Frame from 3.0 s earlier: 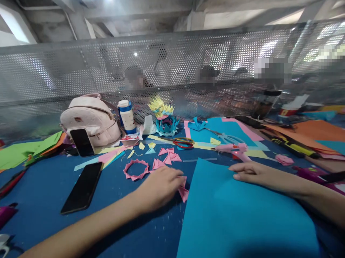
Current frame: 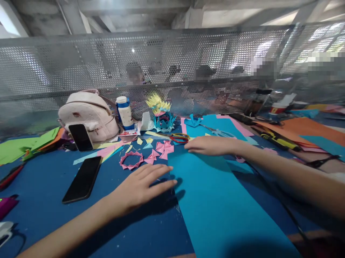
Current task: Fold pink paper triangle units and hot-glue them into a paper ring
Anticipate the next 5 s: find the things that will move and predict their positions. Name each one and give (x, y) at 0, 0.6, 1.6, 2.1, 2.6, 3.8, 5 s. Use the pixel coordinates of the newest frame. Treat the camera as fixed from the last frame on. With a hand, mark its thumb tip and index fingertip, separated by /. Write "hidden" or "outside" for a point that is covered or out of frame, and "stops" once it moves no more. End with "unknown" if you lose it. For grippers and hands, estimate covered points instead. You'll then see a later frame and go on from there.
large blue paper sheet: (218, 201) (211, 200) (215, 194) (211, 194) (211, 199) (203, 190) (212, 199)
left hand: (157, 186)/(176, 182) (166, 197)/(175, 190) (165, 191)/(173, 182) (165, 179)/(170, 166) (178, 202)/(180, 172) (163, 183)/(176, 175) (171, 197)/(177, 173)
right hand: (188, 151)/(192, 156) (189, 160)/(188, 156) (201, 178)/(183, 171) (214, 192)/(184, 186) (202, 197)/(187, 192) (188, 173)/(181, 175) (191, 181)/(176, 172)

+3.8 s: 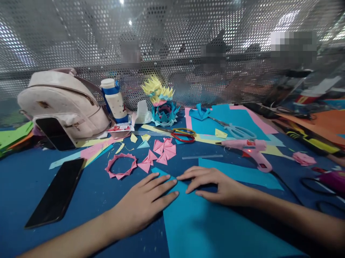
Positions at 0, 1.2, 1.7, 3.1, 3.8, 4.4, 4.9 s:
large blue paper sheet: (218, 224) (235, 244) (226, 237) (214, 229) (210, 219) stops
left hand: (161, 203)/(179, 193) (170, 228)/(180, 192) (166, 213)/(173, 182) (160, 203)/(172, 183) stops
right hand: (196, 193)/(186, 195) (199, 203)/(178, 189) (198, 200)/(179, 190) (223, 250)/(180, 232) outside/(194, 242) outside/(202, 251) outside/(204, 255)

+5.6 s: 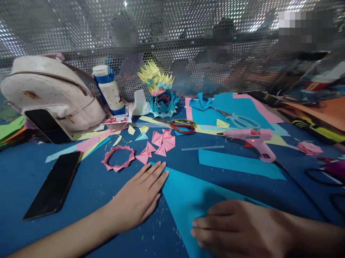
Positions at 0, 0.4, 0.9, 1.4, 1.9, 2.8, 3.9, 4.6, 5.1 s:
left hand: (158, 193)/(171, 174) (158, 192)/(171, 173) (162, 194)/(171, 174) (163, 196)/(170, 173) (165, 197)/(170, 174) (160, 198)/(171, 173) (165, 209)/(172, 177) (166, 207)/(172, 176) (165, 205)/(172, 176)
right hand: (218, 256)/(201, 246) (217, 253)/(198, 243) (220, 256)/(198, 246) (218, 254)/(206, 254) (219, 255)/(200, 248) outside/(206, 252) (213, 254)/(205, 249) (212, 250)/(204, 252) (212, 255)/(203, 251)

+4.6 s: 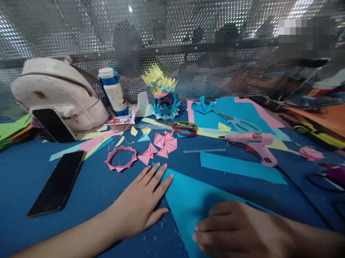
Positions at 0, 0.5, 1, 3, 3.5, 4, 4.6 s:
large blue paper sheet: (211, 213) (212, 214) (215, 221) (234, 241) (232, 239) (231, 240) (240, 250)
left hand: (167, 208)/(174, 177) (166, 206)/(174, 177) (166, 206)/(173, 178) outside/(192, 223) outside/(191, 223) outside/(191, 223) outside/(191, 228)
right hand: (213, 251)/(206, 254) (214, 256)/(205, 253) (216, 256)/(206, 253) (192, 195)/(177, 186) (160, 173)/(156, 168) (182, 183)/(178, 179) (279, 223)/(252, 212)

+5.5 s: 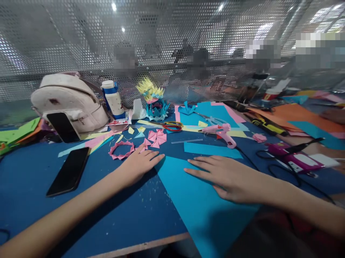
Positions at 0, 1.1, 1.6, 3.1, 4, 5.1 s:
large blue paper sheet: (210, 197) (207, 185) (198, 185) (190, 177) stops
left hand: (147, 162)/(164, 156) (147, 166)/(147, 167) (144, 159)/(146, 163) (159, 206)/(167, 176) (159, 206)/(167, 175) (157, 208)/(167, 174)
right hand: (217, 180)/(186, 170) (189, 151)/(180, 151) (196, 180)/(179, 181) (188, 201)/(170, 201) (187, 194)/(176, 205) unknown

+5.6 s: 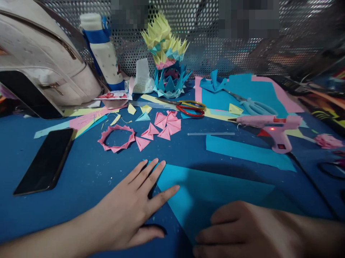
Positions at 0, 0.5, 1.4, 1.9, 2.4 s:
large blue paper sheet: (218, 204) (220, 207) (217, 203) (224, 216) (233, 223)
left hand: (161, 229)/(180, 187) (162, 231)/(180, 188) (154, 235)/(195, 230) (166, 237)/(203, 238) outside/(203, 243)
right hand: outside/(196, 257) outside outside (185, 191)/(169, 172) (165, 179)/(156, 163)

